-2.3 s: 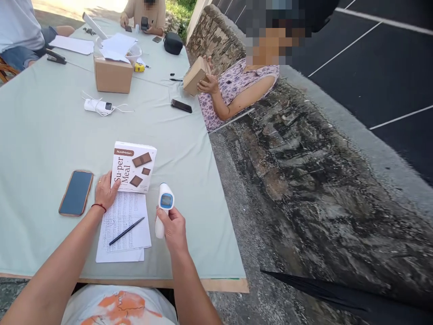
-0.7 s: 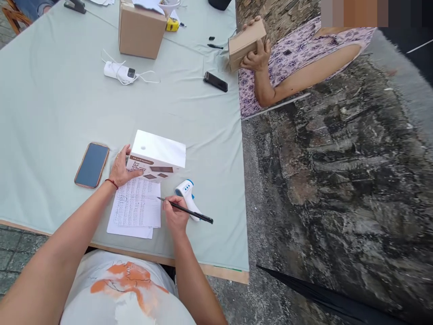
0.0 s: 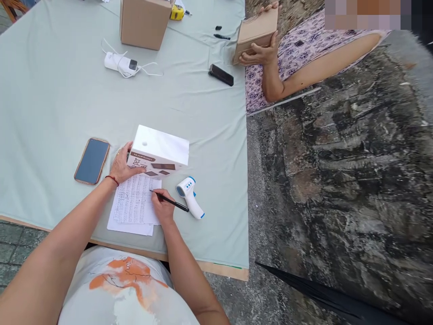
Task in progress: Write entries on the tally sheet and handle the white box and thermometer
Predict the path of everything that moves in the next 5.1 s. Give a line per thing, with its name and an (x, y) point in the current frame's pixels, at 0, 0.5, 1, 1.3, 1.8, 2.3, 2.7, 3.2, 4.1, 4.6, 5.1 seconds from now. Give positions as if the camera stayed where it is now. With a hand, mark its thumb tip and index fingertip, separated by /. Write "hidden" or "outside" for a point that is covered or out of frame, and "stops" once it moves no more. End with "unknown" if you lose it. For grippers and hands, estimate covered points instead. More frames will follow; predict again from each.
white Super Meal box: (159, 153) (157, 152) (157, 152) (157, 152) (157, 152) (157, 152) (158, 151) (151, 142) stops
white and blue infrared thermometer: (191, 197) (191, 197) (191, 197) (191, 197) (191, 197) (191, 197) (191, 197) (191, 197) (159, 171) (157, 172) (159, 175)
black pen: (170, 200) (168, 200) (169, 200) (170, 200) (170, 201) (170, 201) (168, 209) (139, 205) stops
left hand: (146, 170)/(133, 143) (146, 169)/(133, 143) (145, 169)/(134, 144) (146, 169)/(134, 144) (146, 169)/(133, 143) (146, 169)/(134, 143) (144, 166)/(132, 141) (133, 154)/(127, 143) stops
right hand: (153, 193)/(152, 193) (153, 194)/(152, 194) (153, 193)/(152, 193) (154, 193)/(153, 194) (155, 194)/(154, 195) (155, 193)/(154, 194) (162, 192)/(158, 189) (162, 199)/(166, 187) (154, 173)/(155, 181) (152, 173)/(151, 176) (152, 177)/(152, 181)

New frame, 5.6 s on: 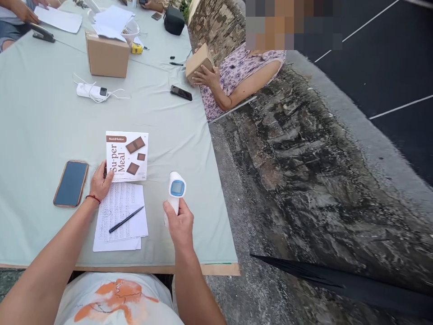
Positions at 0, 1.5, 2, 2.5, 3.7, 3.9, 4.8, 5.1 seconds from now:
white and blue infrared thermometer: (175, 193) (169, 202) stops
black pen: (127, 219) (120, 217) (170, 217) (168, 219) (142, 224) (144, 222) (142, 218) (142, 219)
left hand: (112, 170)/(110, 161) (114, 175)/(107, 160) (112, 177)/(108, 161) (115, 184)/(110, 177) (113, 243)/(111, 216) (115, 241)/(113, 216) (133, 230)/(134, 206) (133, 236)/(137, 208)
right hand: (164, 201)/(168, 208) (140, 213)/(135, 212) (151, 210)/(152, 210) (151, 203)/(151, 201) (141, 207)/(140, 200) (143, 206)/(142, 199) stops

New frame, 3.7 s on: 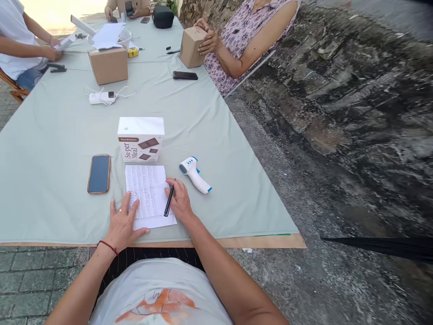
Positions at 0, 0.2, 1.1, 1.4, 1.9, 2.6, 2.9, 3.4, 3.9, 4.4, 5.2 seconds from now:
black pen: (169, 200) (171, 198) (168, 195) (168, 196) (168, 196) (168, 196) (170, 195) (162, 203) (183, 189) (180, 179) (174, 184)
left hand: (145, 228)/(138, 202) (147, 226)/(141, 202) (162, 212)/(159, 189) (164, 218)/(163, 191) (158, 217)/(157, 197) (160, 214)/(158, 193) (161, 218)/(159, 189) (160, 214)/(156, 187) (155, 200)/(155, 187) stops
right hand: (167, 189)/(163, 183) (168, 187)/(166, 181) (168, 185)/(165, 178) (168, 186)/(165, 179) (166, 186)/(164, 180) (167, 186)/(163, 179) (168, 185)/(165, 178) (159, 191)/(154, 185) (165, 183)/(160, 179) (162, 182)/(162, 181) (159, 183)/(160, 186)

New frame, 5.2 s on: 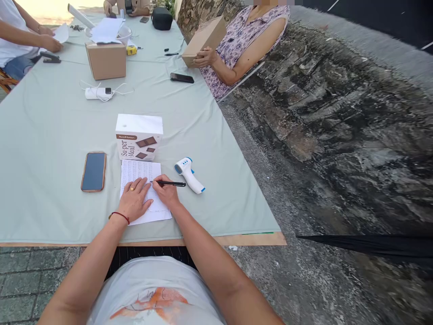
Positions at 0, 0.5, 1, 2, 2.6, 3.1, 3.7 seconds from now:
black pen: (169, 183) (170, 183) (170, 183) (171, 183) (171, 183) (172, 183) (178, 184)
right hand: (154, 182)/(155, 185) (155, 182)/(155, 184) (155, 182)/(156, 184) (156, 182)/(157, 184) (157, 183)/(157, 184) (158, 182)/(158, 184) (163, 179)/(162, 180)

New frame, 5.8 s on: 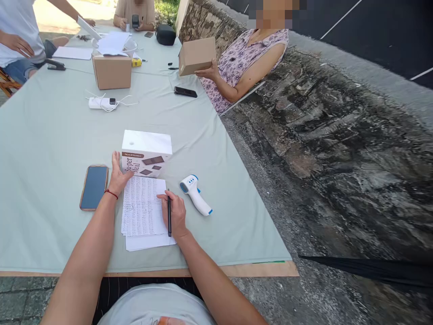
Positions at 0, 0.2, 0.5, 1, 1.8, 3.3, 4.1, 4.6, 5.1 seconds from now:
white Super Meal box: (146, 153) (150, 156) (140, 142) (148, 158) (146, 155) (147, 156) (143, 152) (154, 156) (151, 152)
white and blue infrared thermometer: (196, 195) (196, 195) (196, 195) (196, 195) (192, 190) (156, 185) (192, 191) (189, 191) (193, 196)
black pen: (169, 215) (162, 211) (157, 207) (146, 208) (145, 209) (145, 209) (145, 209) (145, 209) (149, 210)
left hand: (132, 170)/(118, 150) (137, 172)/(126, 154) (135, 168)/(113, 151) (139, 172)/(132, 161) (134, 169)/(131, 160) (137, 172)/(131, 160) (137, 170)/(131, 159) (142, 177)/(128, 156) unknown
right hand: (164, 199)/(161, 192) (167, 201)/(159, 191) (166, 202)/(158, 192) (161, 205)/(156, 202) (186, 196)/(193, 189) (152, 188)/(152, 189) (184, 193)/(181, 193) (185, 198)/(192, 188) (166, 208)/(163, 208)

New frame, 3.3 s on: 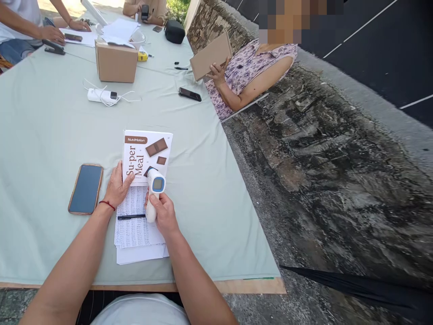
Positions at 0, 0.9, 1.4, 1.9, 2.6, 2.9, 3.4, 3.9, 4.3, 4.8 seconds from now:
white and blue infrared thermometer: (154, 191) (192, 202) (186, 199) (190, 205) stops
black pen: (134, 217) (134, 217) (134, 217) (143, 217) (181, 215) stops
right hand: (149, 194)/(148, 195) (182, 203)/(179, 201) (181, 205)/(189, 195) (162, 214)/(157, 214) (160, 209)/(160, 210) stops

